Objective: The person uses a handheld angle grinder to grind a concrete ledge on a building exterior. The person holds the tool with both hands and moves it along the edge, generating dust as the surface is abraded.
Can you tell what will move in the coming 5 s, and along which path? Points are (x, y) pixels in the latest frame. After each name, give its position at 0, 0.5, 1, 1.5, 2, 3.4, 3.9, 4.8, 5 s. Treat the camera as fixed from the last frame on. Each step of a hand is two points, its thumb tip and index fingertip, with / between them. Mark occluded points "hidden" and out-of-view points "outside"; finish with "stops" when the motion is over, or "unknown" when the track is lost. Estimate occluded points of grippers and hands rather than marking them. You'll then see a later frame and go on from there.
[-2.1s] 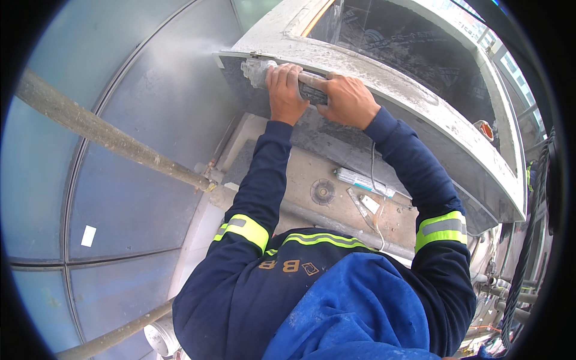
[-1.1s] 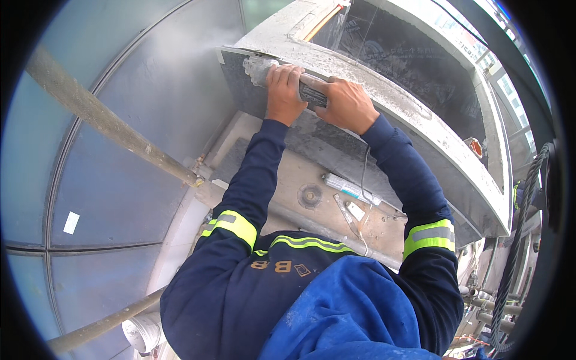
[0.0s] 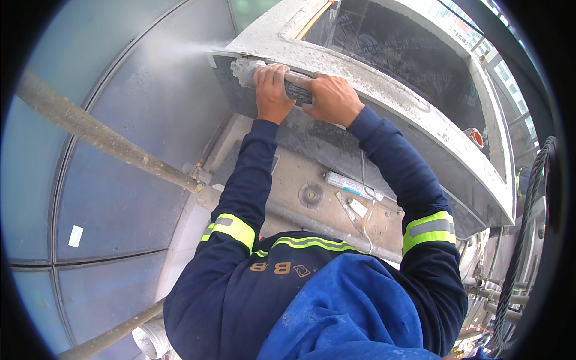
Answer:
dusty gray angle grinder: (284, 82) (289, 84) (292, 87) (283, 83) (291, 87) (290, 85) (298, 90) (291, 84) (301, 88)
left hand: (291, 87)/(288, 69) (298, 92)/(294, 71) (305, 93)/(299, 74) (294, 93)/(290, 70) (301, 95)/(298, 73) (300, 94)/(298, 71) (308, 97)/(307, 75) (300, 95)/(296, 70) (309, 100)/(306, 74)
right hand: (307, 106)/(295, 81) (314, 110)/(298, 81) (321, 115)/(307, 85) (311, 107)/(301, 86) (319, 113)/(309, 88) (318, 109)/(304, 83) (328, 115)/(313, 87) (317, 109)/(302, 83) (327, 114)/(314, 88)

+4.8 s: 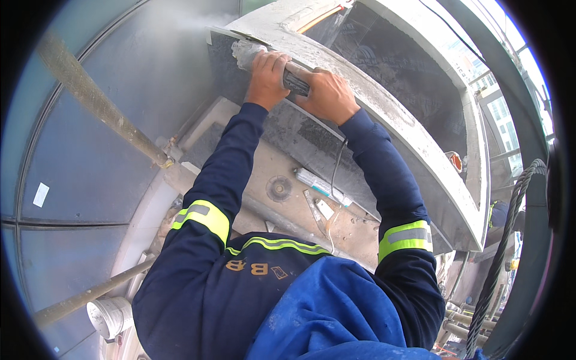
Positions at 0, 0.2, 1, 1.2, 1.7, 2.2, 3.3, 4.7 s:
dusty gray angle grinder: (282, 71) (290, 76) (280, 73) (280, 72) (291, 79) (286, 77) (295, 83) (294, 84)
left hand: (288, 85)/(290, 59) (296, 91)/(299, 64) (287, 84)/(288, 59) (287, 85)/(289, 59) (297, 91)/(301, 66) (293, 87)/(296, 64) (304, 89)/(304, 69) (306, 94)/(307, 72)
right hand: (302, 99)/(293, 71) (311, 106)/(304, 79) (301, 98)/(292, 74) (300, 99)/(294, 76) (312, 110)/(303, 78) (307, 105)/(297, 73) (318, 113)/(309, 83) (316, 115)/(311, 86)

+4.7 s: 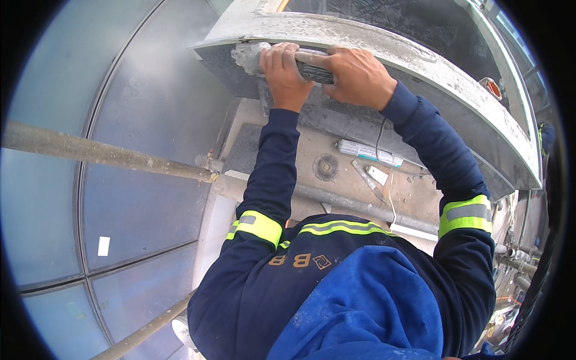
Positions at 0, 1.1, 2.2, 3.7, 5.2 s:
left hand: (310, 68)/(297, 47) (312, 72)/(302, 50) (297, 67)/(288, 46) (297, 66)/(287, 44) (307, 68)/(297, 44)
right hand: (326, 86)/(308, 59) (333, 90)/(317, 65) (319, 79)/(300, 57) (316, 77)/(303, 61) (327, 81)/(308, 57)

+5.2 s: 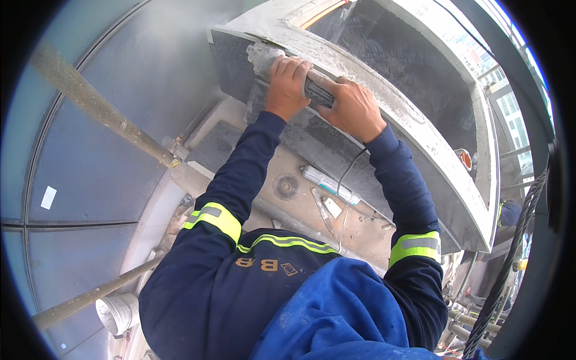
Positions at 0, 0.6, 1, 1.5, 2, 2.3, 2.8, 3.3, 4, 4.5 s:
dusty gray angle grinder: (300, 80) (310, 86) (303, 82) (299, 78) (306, 82) (314, 87) (313, 87) (304, 81) (315, 89) (314, 89)
left hand: (308, 90)/(311, 65) (318, 96)/(324, 72) (313, 92)/(317, 67) (307, 89)/(311, 63) (313, 93)/(317, 68) (322, 96)/(326, 73) (320, 95)/(324, 73) (312, 92)/(315, 67) (322, 96)/(327, 74) (321, 96)/(326, 74)
right hand: (324, 109)/(316, 81) (338, 118)/(328, 88) (331, 113)/(322, 82) (323, 107)/(313, 76) (328, 113)/(321, 83) (339, 121)/(331, 90) (338, 120)/(326, 84) (327, 111)/(319, 81) (339, 121)/(333, 92) (339, 119)/(328, 85)

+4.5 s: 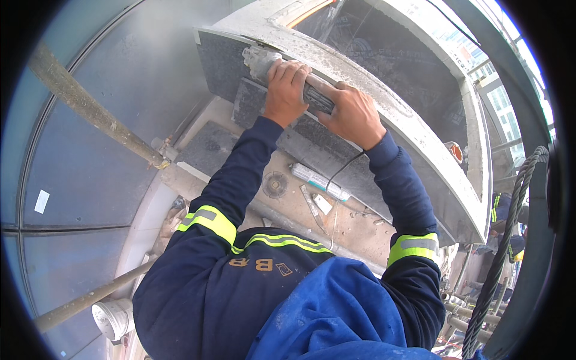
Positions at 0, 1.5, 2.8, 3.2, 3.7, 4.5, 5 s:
right hand: (324, 113)/(312, 80) (326, 118)/(315, 84) (328, 121)/(319, 88) (323, 117)/(316, 87) (313, 108)/(308, 85) (328, 121)/(321, 92) (321, 113)/(312, 84)

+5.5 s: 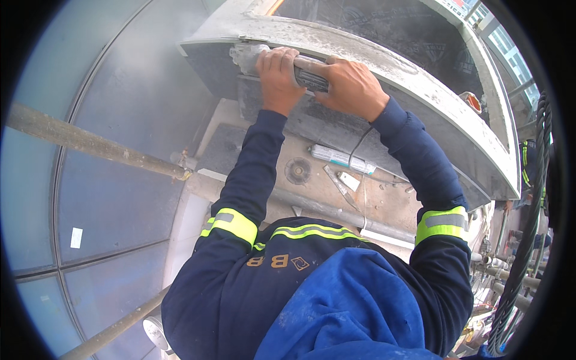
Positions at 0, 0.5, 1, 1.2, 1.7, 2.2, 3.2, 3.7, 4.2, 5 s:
dusty gray angle grinder: (289, 69) (296, 73) (286, 68) (283, 67) (302, 73) (292, 71) (305, 75) (295, 71) (292, 71) (301, 72)
left hand: (300, 74)/(297, 54) (309, 76)/(304, 56) (298, 76)/(293, 53) (296, 76)/(291, 53) (316, 78)/(310, 58) (304, 76)/(301, 56) (320, 78)/(313, 58) (306, 76)/(304, 56) (304, 77)/(300, 55) (310, 77)/(308, 56)
right hand: (321, 93)/(307, 67) (330, 98)/(314, 69) (317, 91)/(304, 67) (315, 91)/(303, 67) (336, 100)/(320, 72) (327, 94)/(311, 68) (340, 101)/(322, 70) (330, 96)/(311, 67) (324, 95)/(306, 65) (335, 97)/(315, 69)

